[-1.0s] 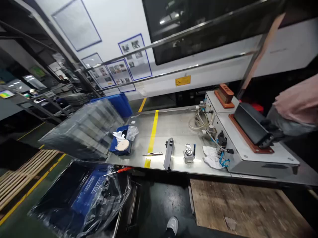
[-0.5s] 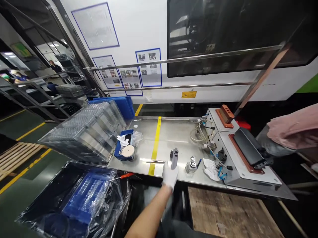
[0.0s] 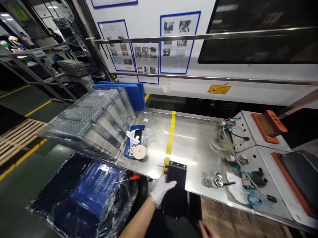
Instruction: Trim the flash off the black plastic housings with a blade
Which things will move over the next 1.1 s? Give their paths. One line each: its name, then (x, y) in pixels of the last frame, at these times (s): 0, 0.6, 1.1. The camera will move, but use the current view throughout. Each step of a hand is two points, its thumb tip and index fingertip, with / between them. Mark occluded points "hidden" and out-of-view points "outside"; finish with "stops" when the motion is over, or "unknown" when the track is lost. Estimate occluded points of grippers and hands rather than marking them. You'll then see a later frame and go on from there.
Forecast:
black plastic housing: (175, 189) (137, 209) (156, 189)
slim metal trimming blade: (162, 166) (176, 163) (211, 237)
left hand: (178, 179)/(176, 173) (108, 195)/(128, 187) (138, 178)/(156, 177)
right hand: (189, 204)/(190, 204) (173, 167)/(174, 168) outside

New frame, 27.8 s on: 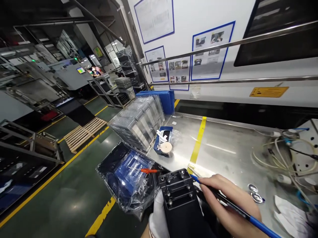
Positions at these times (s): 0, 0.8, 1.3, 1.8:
black plastic housing: (183, 208) hidden hidden (188, 213)
blue and black pen: (234, 207) (221, 209) (211, 208) (193, 196)
right hand: (205, 189)/(200, 185) (195, 194)/(189, 193) (185, 195)/(181, 193) (173, 188)/(170, 186)

